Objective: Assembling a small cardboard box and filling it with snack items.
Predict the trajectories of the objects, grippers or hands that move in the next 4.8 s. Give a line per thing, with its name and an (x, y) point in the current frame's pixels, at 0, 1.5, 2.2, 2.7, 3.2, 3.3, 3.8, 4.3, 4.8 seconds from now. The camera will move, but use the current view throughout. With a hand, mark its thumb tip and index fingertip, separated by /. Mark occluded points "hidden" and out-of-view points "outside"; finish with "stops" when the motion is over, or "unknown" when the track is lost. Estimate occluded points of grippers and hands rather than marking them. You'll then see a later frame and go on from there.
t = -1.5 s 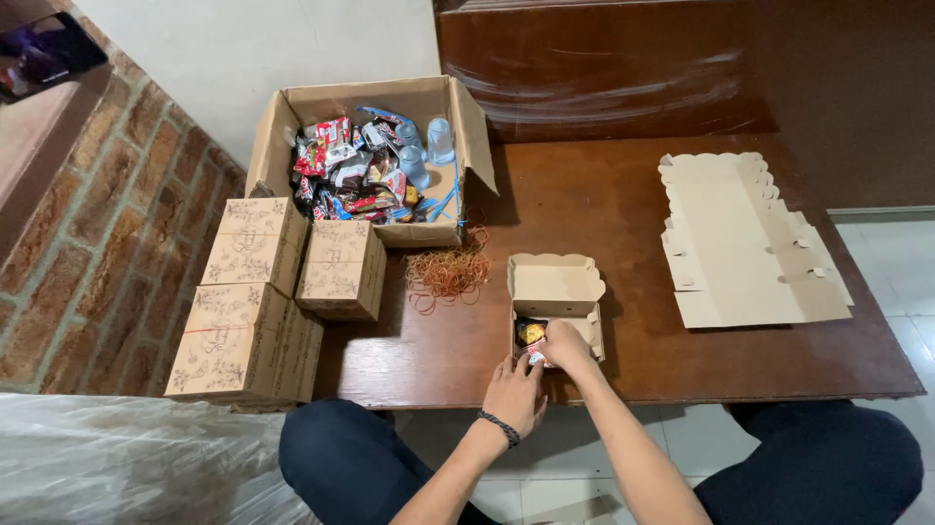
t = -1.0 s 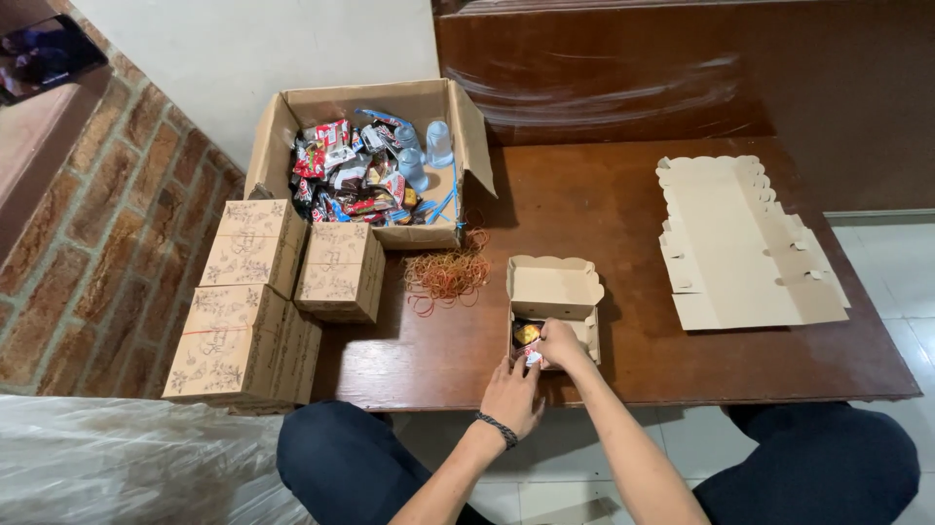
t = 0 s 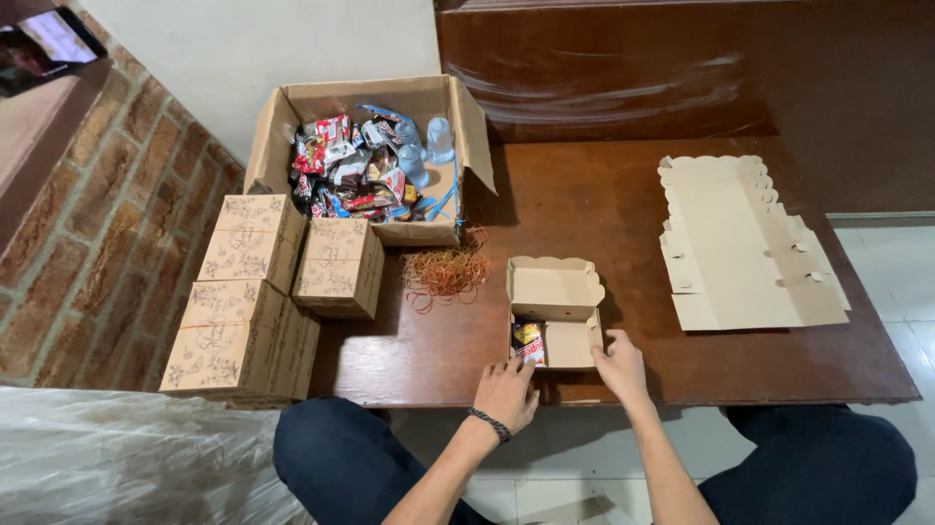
left hand: (535, 390)/(532, 365) (530, 390)/(523, 373) (517, 378)/(517, 341) (442, 225)/(428, 208) (427, 211)/(414, 211) (418, 215)/(400, 209) (418, 213)/(398, 206) (389, 216)/(364, 195) (369, 192)/(357, 202)
right hand: (597, 348)/(603, 334) (607, 340)/(598, 343) (608, 338)/(608, 329) (606, 329)/(615, 320) stops

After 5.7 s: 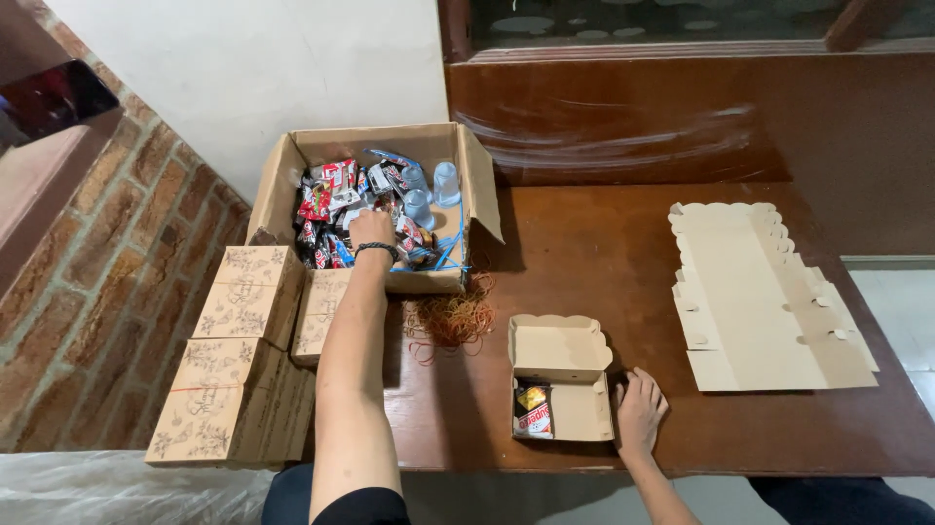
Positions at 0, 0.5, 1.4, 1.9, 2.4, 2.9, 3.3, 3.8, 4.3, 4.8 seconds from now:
silver and red snack packet: hidden (388, 210) (407, 201) (419, 227) (502, 378) (551, 398) (549, 406) (549, 405) (542, 404) (532, 403)
left hand: (379, 226)/(380, 231) (398, 239)/(393, 237) (397, 217)/(392, 212) (403, 253)/(397, 244) (483, 410)/(489, 401) (520, 423)/(523, 421) (525, 424)/(495, 406) (529, 428)/(504, 414) (535, 437)/(520, 431) (535, 438)/(520, 431)
right hand: (622, 384)/(628, 374) (623, 387)/(628, 377) (624, 388)/(630, 376) (631, 389)/(630, 377) (576, 416)/(571, 401) (550, 408)/(553, 413) (548, 413)/(554, 405) (549, 401)/(557, 395) (549, 399)/(556, 400) (533, 407)/(544, 394)

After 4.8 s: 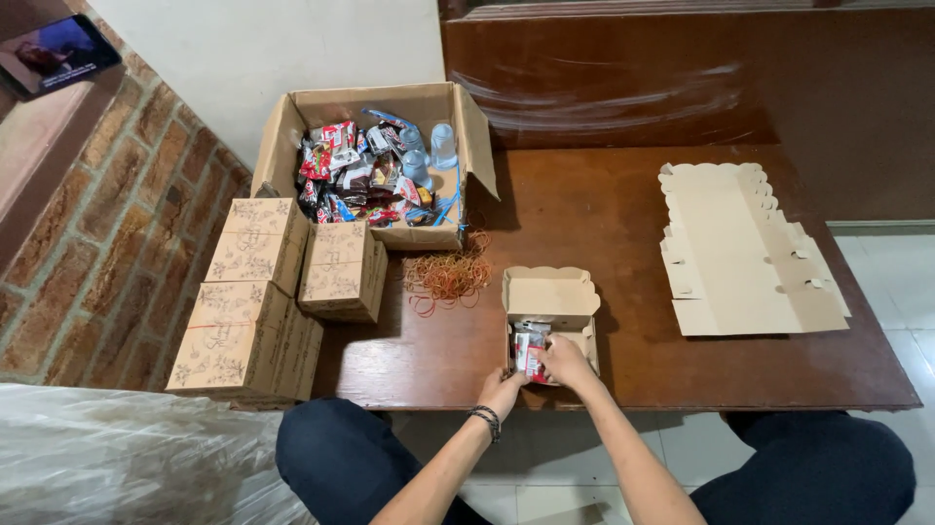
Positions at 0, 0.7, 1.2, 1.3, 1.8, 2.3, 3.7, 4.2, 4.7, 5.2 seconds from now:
clear sealed water cup: (415, 166) (415, 166) (415, 166) (415, 166) (415, 166) (417, 149) (460, 252) (571, 364) (605, 364) (595, 356)
left hand: (535, 377)/(520, 375) (529, 375)/(496, 367) (492, 336)/(466, 320) (482, 310)/(458, 292) (439, 221)/(414, 190) (430, 184)/(417, 146) (458, 276)/(439, 271) (570, 389)/(542, 373) (574, 412)/(567, 373) (549, 402)/(546, 392)
right hand: (532, 352)/(543, 342) (543, 340)/(544, 330) (618, 350)/(624, 342) (620, 347)/(624, 339) (612, 335)/(617, 327) (613, 330)/(619, 321) (634, 339)/(628, 329) (581, 372)/(576, 378) (594, 368)/(626, 345) (581, 361)/(612, 333)

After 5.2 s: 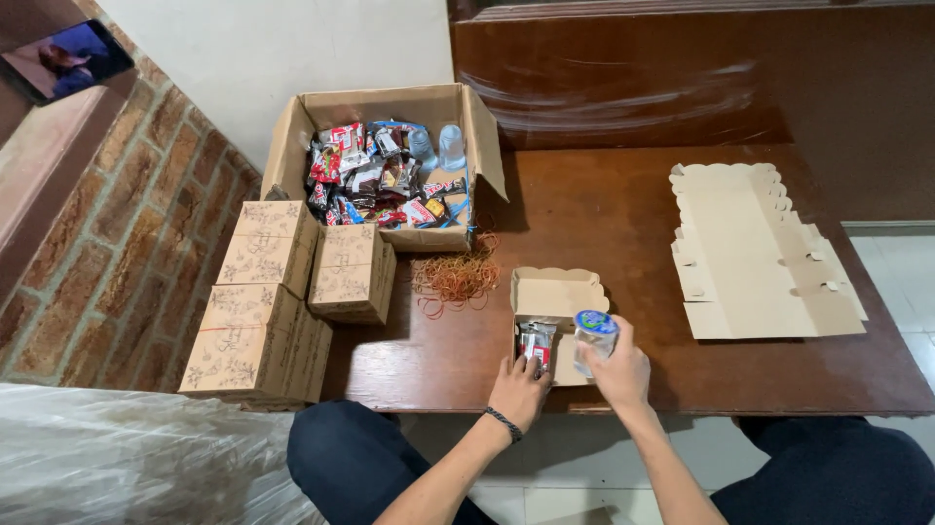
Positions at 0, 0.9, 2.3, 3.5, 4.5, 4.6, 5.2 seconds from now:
clear sealed water cup: (592, 341) (559, 345) (574, 348) (574, 331) stops
left hand: (548, 388)/(546, 379) (547, 385)/(548, 377) (545, 391)/(566, 373) (481, 258)/(483, 256) (491, 215)/(483, 223) (490, 215)/(476, 214) (498, 218)/(485, 214)
right hand: (578, 347)/(608, 320) (559, 359)/(567, 330) (569, 352)/(592, 320) (613, 354)/(607, 343) stops

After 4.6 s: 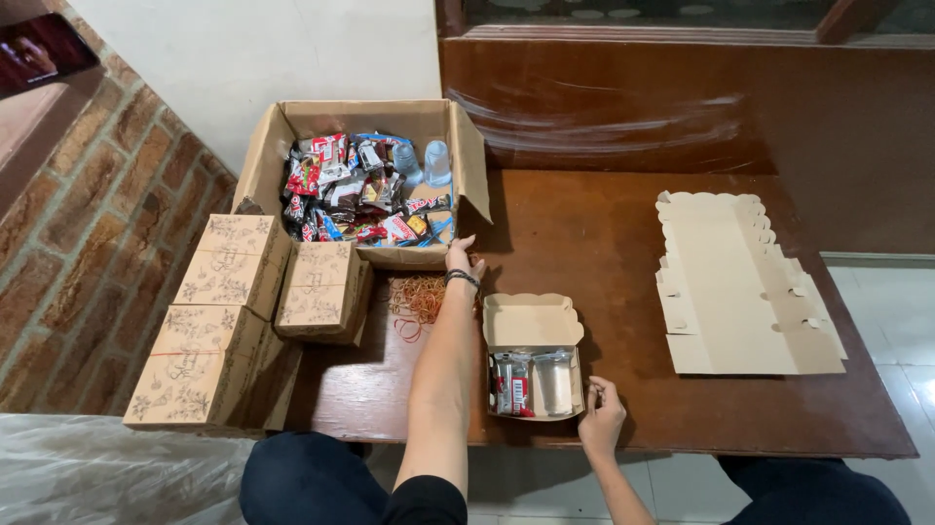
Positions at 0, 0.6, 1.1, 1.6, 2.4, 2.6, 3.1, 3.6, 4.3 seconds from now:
blue drinking straw: hidden (454, 244) (468, 264) (500, 360) (534, 368) (542, 366) (536, 380) (524, 376) (537, 373)
left hand: (473, 237)/(460, 235) (481, 240)/(468, 235) (491, 297)/(491, 277) (519, 413)/(519, 389) (540, 426)/(546, 400) (539, 425)/(543, 410) (537, 426)/(535, 416) (537, 427)/(532, 419) (521, 405)/(529, 378)
right hand: (594, 388)/(590, 378) (594, 388)/(588, 377) (594, 381)/(589, 372) (606, 379)/(603, 371) (533, 382)/(533, 388) (544, 380)/(548, 380) (541, 388)/(541, 382) (538, 383)/(541, 378) (577, 337)/(594, 328)

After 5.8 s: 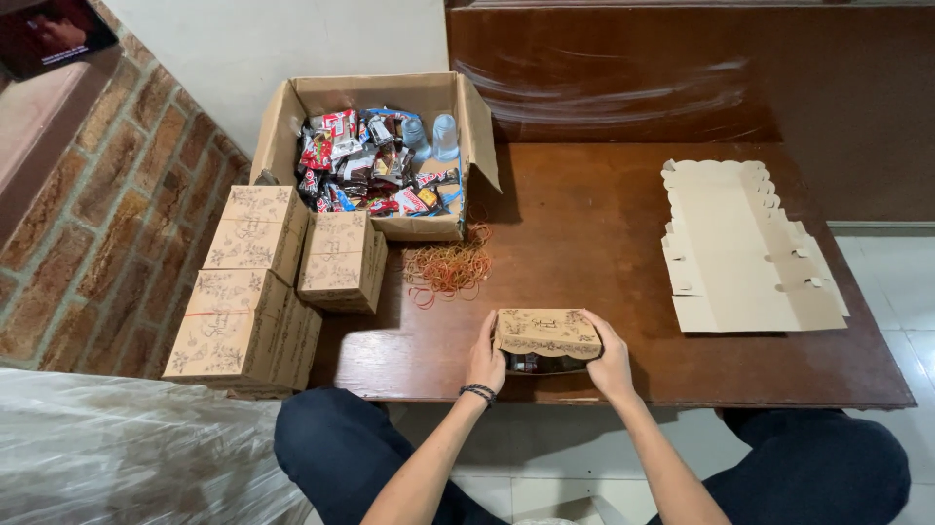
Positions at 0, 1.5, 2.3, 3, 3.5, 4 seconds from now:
left hand: (494, 347)/(492, 308) (522, 374)/(506, 322) (533, 367)/(508, 325) (529, 359)/(493, 331) (523, 351)/(490, 354) (521, 350)/(488, 357)
right hand: (589, 356)/(580, 312) (584, 376)/(582, 330) (582, 355)/(590, 331) (578, 354)/(586, 351) (582, 347)/(588, 355) (584, 348)/(591, 355)

